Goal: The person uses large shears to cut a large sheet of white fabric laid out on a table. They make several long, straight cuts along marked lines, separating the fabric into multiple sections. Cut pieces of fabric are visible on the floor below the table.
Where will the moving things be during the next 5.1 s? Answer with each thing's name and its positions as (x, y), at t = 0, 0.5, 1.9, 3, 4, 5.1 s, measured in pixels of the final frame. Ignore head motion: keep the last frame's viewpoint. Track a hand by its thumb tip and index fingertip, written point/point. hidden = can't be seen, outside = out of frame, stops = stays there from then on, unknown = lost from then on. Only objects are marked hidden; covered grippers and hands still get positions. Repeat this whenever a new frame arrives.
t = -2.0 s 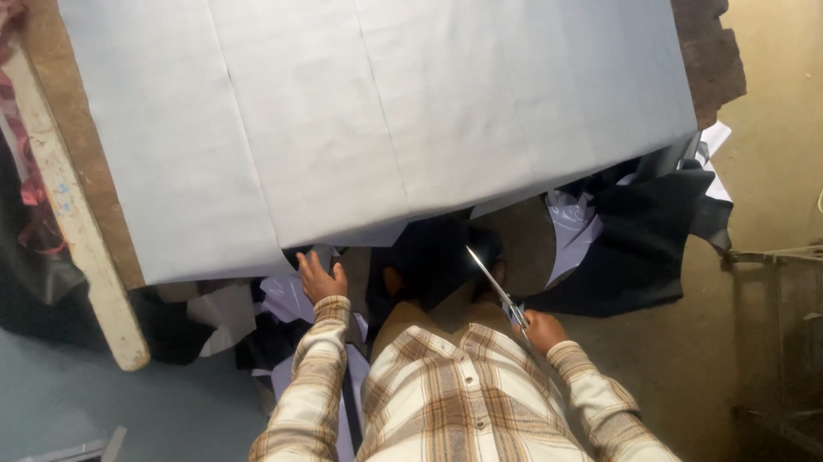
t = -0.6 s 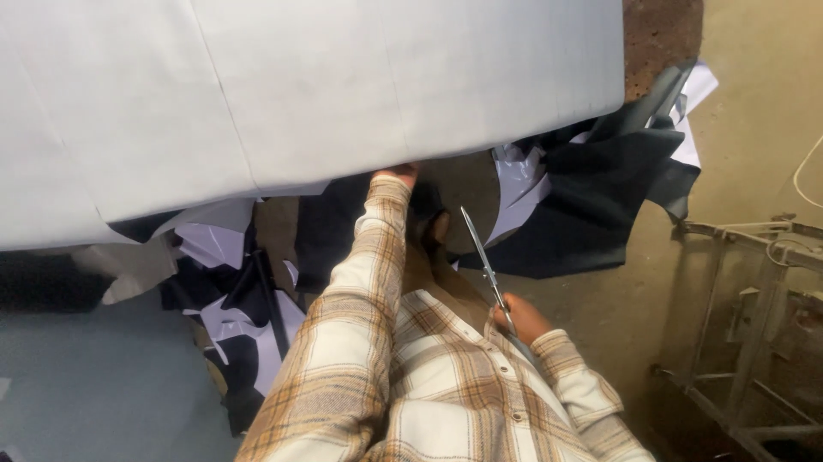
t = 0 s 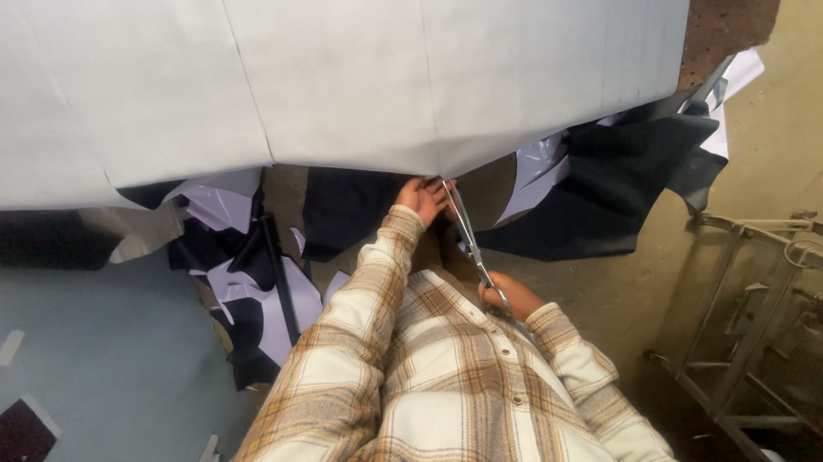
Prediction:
large metal shears: (473, 248) (452, 228) (445, 200) (439, 151) (432, 94) (424, 54)
large white fabric sheet: (315, 80) (323, 102) (329, 105) (328, 93) (325, 79) (306, 37)
left hand: (427, 172)/(432, 171) (423, 189)/(434, 185) (425, 194)/(435, 192) (427, 194)/(433, 193) (422, 193)/(438, 191) (412, 170)/(422, 185)
right hand: (480, 296)/(479, 293) (447, 274)/(449, 270) (435, 231)/(446, 240) (432, 190)/(440, 201) (424, 135)/(432, 149) (419, 97)/(428, 110)

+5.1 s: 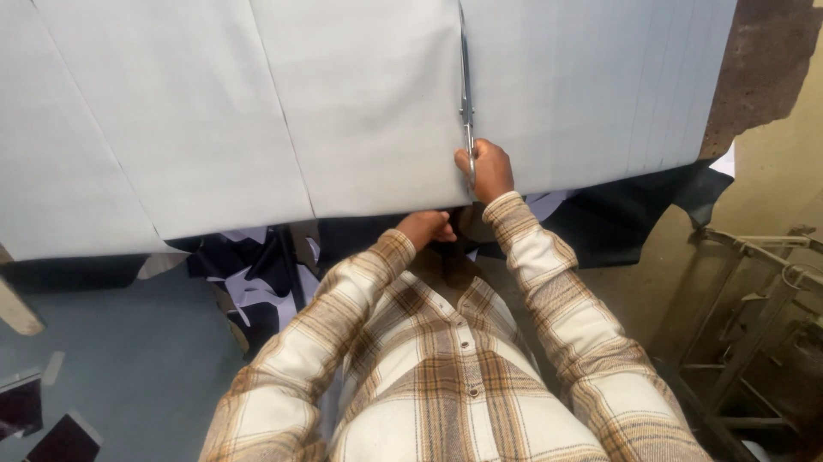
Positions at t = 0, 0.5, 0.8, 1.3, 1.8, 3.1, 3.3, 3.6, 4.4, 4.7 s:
large metal shears: (467, 113) (469, 83) (468, 82) (468, 51) (464, 7) outside outside outside outside outside
large white fabric sheet: (358, 103) (348, 72) stops
left hand: (446, 212)/(454, 226) (352, 56)/(315, 33) (348, 56)/(310, 27) (354, 57)/(313, 32) stops
right hand: (461, 153)/(468, 165) (457, 126)/(474, 139) (457, 121)/(476, 135) (457, 96)/(467, 111) (450, 61)/(461, 78) outside outside outside outside outside

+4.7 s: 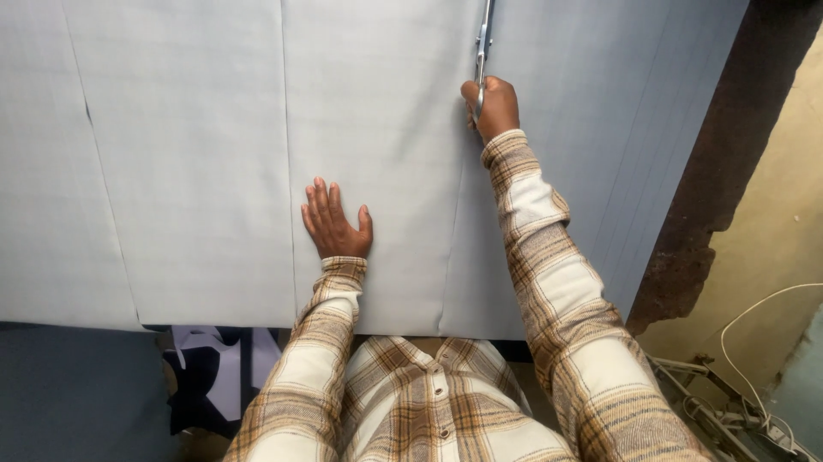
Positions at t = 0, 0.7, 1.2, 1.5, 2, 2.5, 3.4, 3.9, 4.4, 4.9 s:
large metal shears: (484, 41) (490, 9) outside outside (478, 179) (503, 382) (617, 445) (615, 423) stops
large white fabric sheet: (347, 160) (347, 160) (347, 160) (347, 160) (347, 160) (347, 160) (418, 217) (408, 220) (391, 209) (401, 222)
left hand: (362, 207)/(334, 185) (364, 208)/(335, 185) (365, 208)/(336, 186) (366, 206)/(336, 183) (368, 205)/(339, 182) (415, 253)/(413, 243) (578, 327)/(558, 326) (552, 308)/(552, 312) (519, 300)/(523, 302) (565, 340)/(546, 328)
right hand: (469, 94)/(479, 103) (474, 63)/(486, 70) (475, 45)/(484, 53) (478, 46)/(489, 53) (465, 210)/(473, 218) (500, 414)/(510, 415) outside (616, 457)/outside (611, 453)/(614, 457) (606, 453)/(614, 458)

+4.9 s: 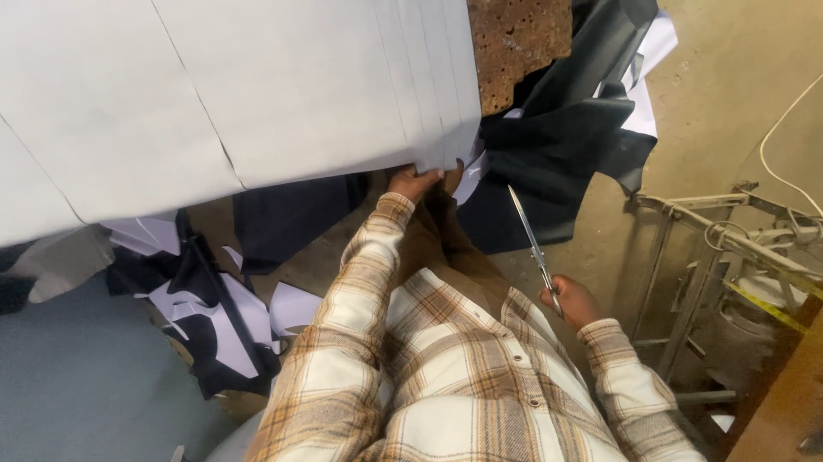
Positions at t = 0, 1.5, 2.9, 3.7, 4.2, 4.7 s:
large metal shears: (538, 255) (480, 237) (468, 226) (465, 216) (462, 198) (457, 181)
large white fabric sheet: (221, 95) (224, 115) (225, 121) stops
left hand: (449, 172)/(436, 171) (451, 207)/(453, 213) (450, 210)/(453, 224) (447, 209)/(447, 219) stops
right hand: (533, 292)/(547, 295) (478, 285)/(482, 282) (462, 264)/(468, 268) (459, 257)/(467, 262) (457, 232)/(464, 239) (453, 219)/(461, 228)

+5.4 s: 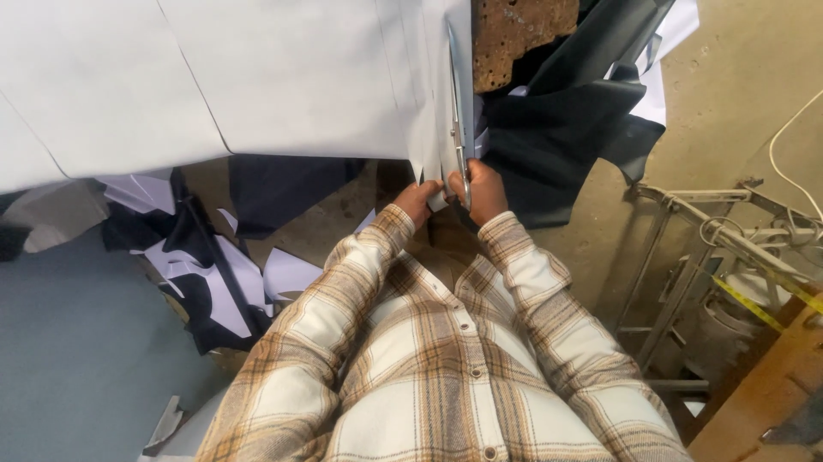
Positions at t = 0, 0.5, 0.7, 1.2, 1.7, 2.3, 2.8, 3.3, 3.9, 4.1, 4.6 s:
large metal shears: (458, 133) (458, 134) (457, 111) (455, 109) (456, 79) (448, 39) outside outside outside outside outside
large white fabric sheet: (224, 77) (225, 81) (226, 81) (225, 80) (226, 76) (217, 66) (208, 54) (198, 40) (186, 28) (185, 22) (184, 12)
right hand: (450, 174)/(459, 184) (450, 175)/(456, 181) (448, 155)/(454, 161) (451, 152)/(458, 161) (450, 127)/(457, 136) (443, 96)/(450, 104) (435, 57)/(443, 66) (435, 35)/(442, 47) outside/(441, 4) outside outside

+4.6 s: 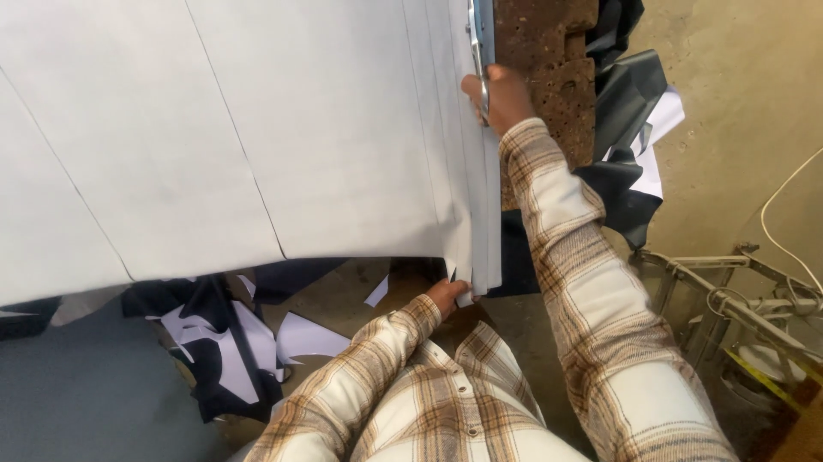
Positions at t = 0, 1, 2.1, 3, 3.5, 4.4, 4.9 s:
large metal shears: (475, 30) outside outside (503, 41) (521, 313) (483, 309) (481, 307)
large white fabric sheet: (247, 132) (234, 104) (234, 100) (254, 147) (265, 184) (265, 186) (271, 193)
left hand: (470, 283)/(478, 287) (470, 285)/(478, 286) (475, 287)/(480, 283) (491, 299)/(491, 292) (481, 293)/(480, 290) (476, 278)/(478, 287) (475, 281)/(476, 291)
right hand: (468, 86)/(480, 96) (459, 26)/(470, 38) outside (480, 34)/(494, 47) (528, 353)/(529, 354) (475, 342)/(478, 336) (474, 338)/(480, 338)

